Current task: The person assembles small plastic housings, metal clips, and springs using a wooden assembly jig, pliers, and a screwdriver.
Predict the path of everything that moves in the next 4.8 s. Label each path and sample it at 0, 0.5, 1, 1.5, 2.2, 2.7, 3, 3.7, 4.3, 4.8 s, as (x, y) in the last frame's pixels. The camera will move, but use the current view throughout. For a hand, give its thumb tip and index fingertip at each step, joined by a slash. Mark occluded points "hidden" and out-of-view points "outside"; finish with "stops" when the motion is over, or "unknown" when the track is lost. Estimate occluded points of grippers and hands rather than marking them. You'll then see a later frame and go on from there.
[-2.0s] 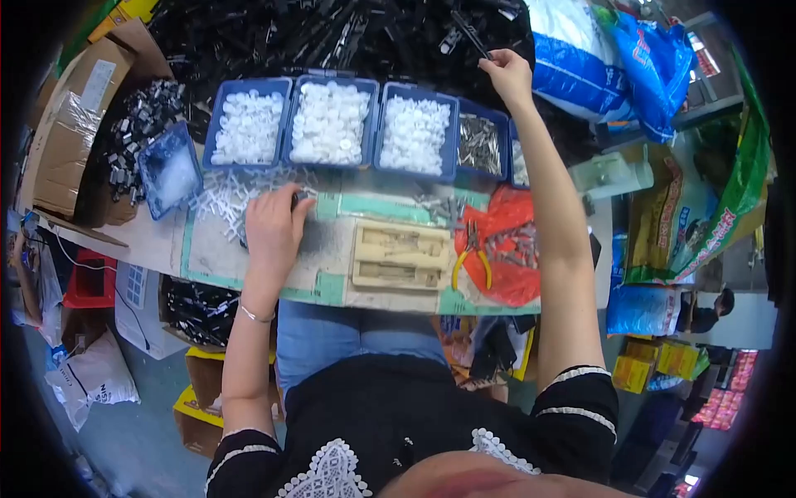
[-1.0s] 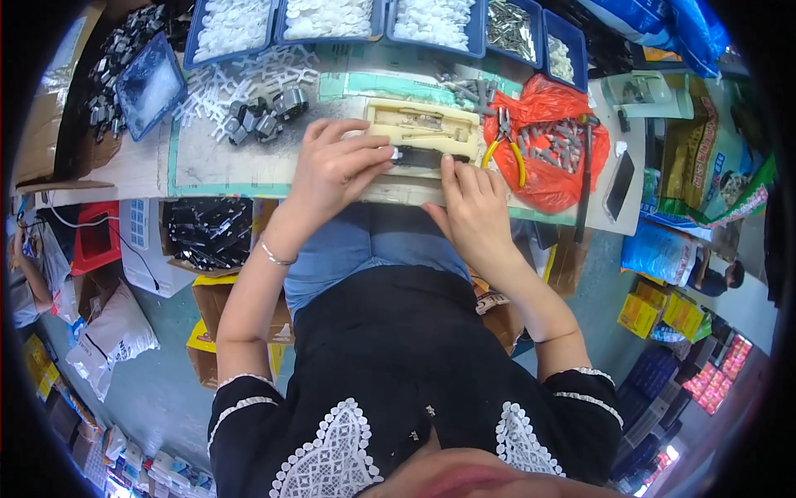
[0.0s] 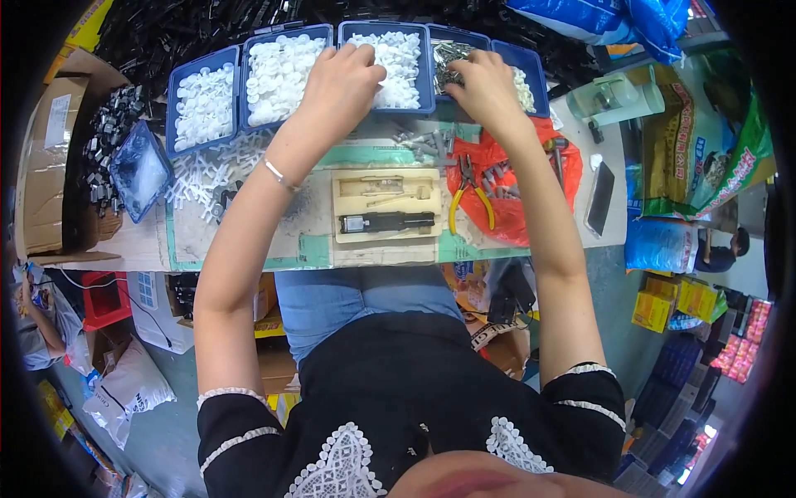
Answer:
white plastic gear: hidden hidden (386, 78) (394, 179) (394, 197) (389, 253) (373, 224) stops
thin metal pin: hidden hidden (449, 74) (409, 186) (399, 200) (391, 252) (376, 224) hidden hidden hidden
left hand: (373, 80)/(375, 77) (374, 80)/(372, 78) (381, 80)/(386, 68) (371, 178)/(391, 171) (374, 201)/(392, 195) (375, 271)/(381, 253) (356, 243)/(362, 228) (364, 247)/(364, 221) (373, 245)/(374, 230) (370, 205)/(357, 204)
right hand: (452, 79)/(456, 67) (449, 78)/(450, 79) (455, 68)/(459, 66) (413, 192)/(444, 194) (403, 206)/(422, 214) (396, 255)/(402, 247) (385, 226)/(385, 218) (386, 226)/(385, 220) (390, 221)/(393, 207) (454, 72)/(460, 68)

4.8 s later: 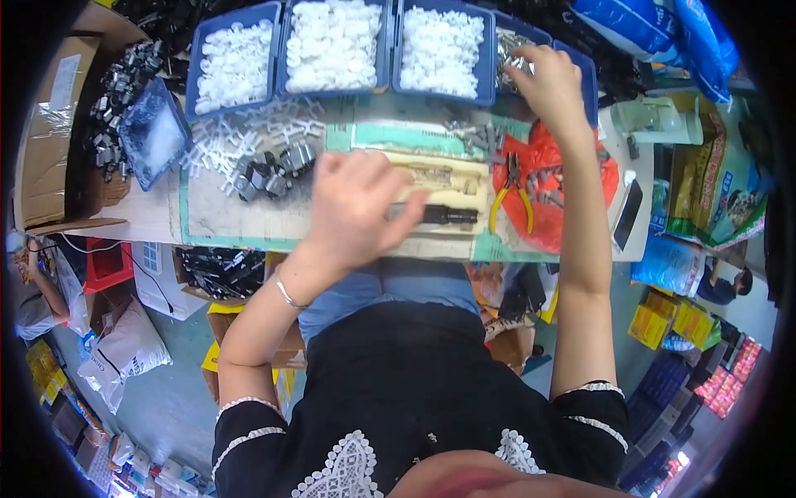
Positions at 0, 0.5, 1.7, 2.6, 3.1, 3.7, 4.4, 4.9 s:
white plastic gear: hidden hidden (436, 195) (417, 212) stops
thin metal pin: hidden hidden hidden hidden hidden hidden (520, 80) (503, 87)
left hand: (416, 194)/(402, 191) (357, 33)/(351, 31) (420, 196)/(406, 166) (425, 260)/(425, 229) (408, 226)/(405, 207) (237, 67)/(230, 65) (260, 42)/(253, 43) (257, 38)/(254, 43)
right hand: (511, 64)/(517, 60) (506, 65)/(505, 63) (445, 198)/(451, 185) (434, 225)/(434, 217) (515, 83)/(519, 66) (521, 63)/(520, 63) (529, 82)/(527, 79) (513, 94)/(515, 94)

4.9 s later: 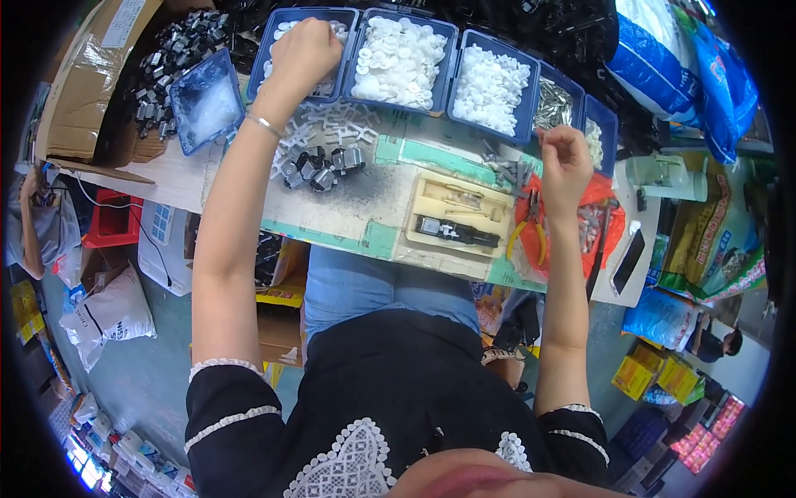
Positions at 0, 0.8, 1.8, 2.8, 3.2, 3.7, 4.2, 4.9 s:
white plastic gear: hidden (464, 208) (460, 245) (455, 232) stops
thin metal pin: (540, 132) (472, 213) (459, 236) (460, 234) hidden hidden hidden hidden
gray plastic cylinder: hidden hidden hidden hidden hidden (520, 170) (537, 176) (486, 190)
left hand: (329, 36)/(323, 41) (450, 212)/(455, 192) (452, 257)/(458, 211) (438, 256)/(445, 237) (447, 267)/(457, 244) (433, 258)/(451, 240) (382, 136)/(378, 128) (370, 166)/(377, 148)
right hand: (547, 139)/(549, 140) (470, 222)/(495, 235) (470, 253)/(475, 242) (470, 243)/(475, 235) (472, 243)/(470, 229) (523, 179)/(529, 166) (528, 184)/(534, 169) (482, 200)/(483, 180)

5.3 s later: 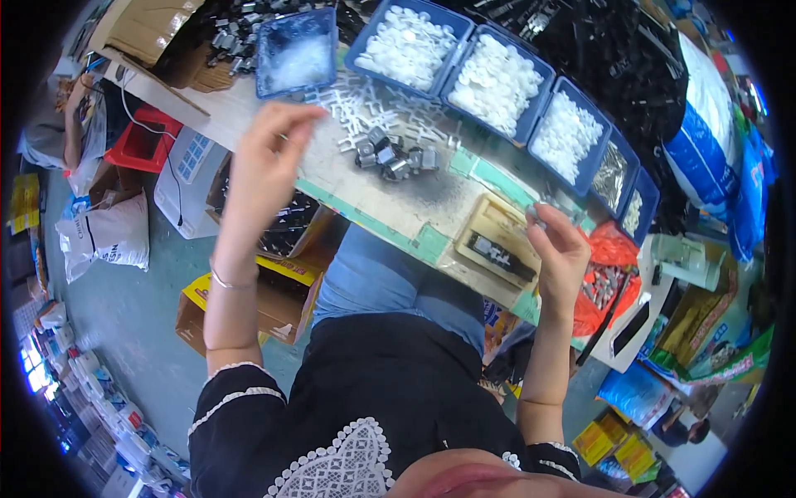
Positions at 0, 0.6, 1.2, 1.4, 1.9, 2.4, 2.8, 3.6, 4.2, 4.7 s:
gray plastic cylinder: (535, 215) (538, 207) (518, 213) (510, 222) (514, 261) (519, 267) (516, 265) (526, 270) stops
white plastic plunger: (326, 110) (372, 130) (429, 159) (474, 203) (494, 249) (506, 257) stops
black plastic housing cover: hidden hidden hidden hidden hidden hidden hidden outside (568, 119) (501, 299)
left hand: (308, 126)/(319, 113) (299, 59)/(301, 55) (405, 148)/(410, 138) (453, 190)/(459, 179) (479, 255)/(490, 238) (478, 269)/(495, 258) (480, 266)/(498, 252) outside (541, 119)/(549, 90) (470, 296)/(491, 285)
right hand: (528, 232)/(538, 209) (530, 223)/(541, 201) (508, 237)/(524, 205) (501, 248)/(518, 214) (507, 282)/(520, 260) (513, 288)/(525, 273) (515, 282)/(524, 269) (550, 276)/(558, 272) (578, 229)/(605, 207) (497, 317)/(515, 290)

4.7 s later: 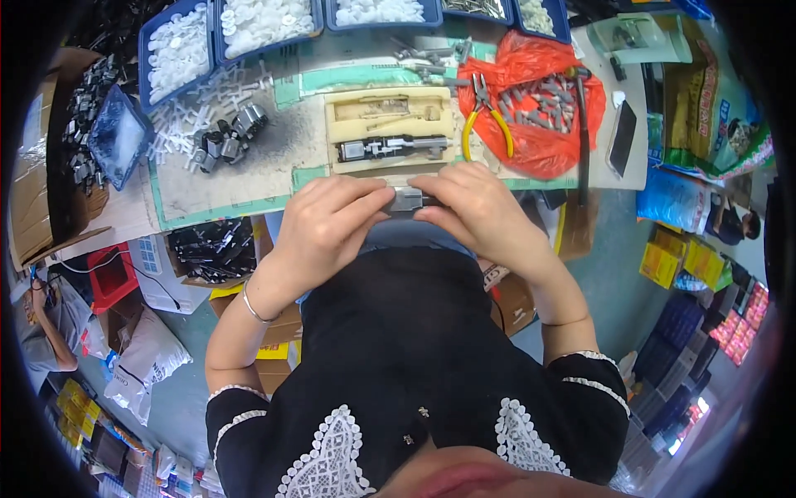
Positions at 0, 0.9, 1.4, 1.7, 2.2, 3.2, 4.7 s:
black plastic housing: (392, 148) (392, 148) (392, 148) (392, 148) (392, 148) (392, 148) (369, 117)
black plastic housing cover: (405, 198) (406, 145) (406, 146) (404, 146) (403, 147) (370, 148) (380, 111)
small yellow-faced mallet: (583, 124) (591, 93) (517, 134) (483, 152) (508, 142) (392, 137) (585, 129)
left hand: (376, 214)/(385, 190) (382, 165)/(391, 145) (384, 157)/(385, 146) (380, 162)/(386, 141) (381, 162)/(389, 138) (401, 210)/(397, 208) (389, 135)/(386, 112)
right hand: (424, 216)/(423, 175) (589, 87)/(591, 82) (494, 155)/(494, 136) (466, 169)/(463, 133) (484, 158)/(481, 128) (407, 149)/(398, 126) (500, 125)/(510, 122)

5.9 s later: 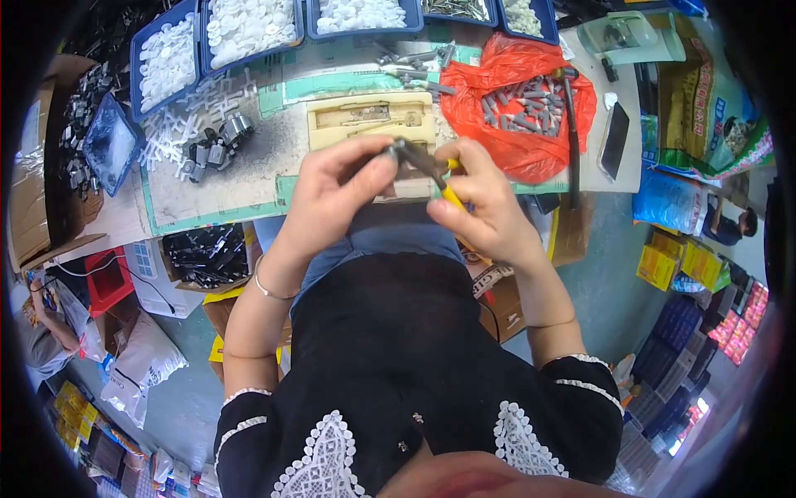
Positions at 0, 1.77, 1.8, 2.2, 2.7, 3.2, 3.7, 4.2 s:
yellow-handled pliers: (435, 172) (469, 113) stops
bunch of black plastic housings: hidden hidden hidden outside outside outside (320, 83) (313, 78)
left hand: (387, 167)/(399, 148) (283, 294)/(279, 287) (283, 298)/(280, 291) (270, 288)/(264, 282) (292, 192)/(289, 176) (341, 19)/outside (293, 87)/(282, 82) (257, 149)/(227, 117)
right hand: (429, 214)/(454, 208) (439, 1)/outside outside outside outside (386, 15)/outside (375, 86)/(369, 60) (367, 164)/(360, 154)

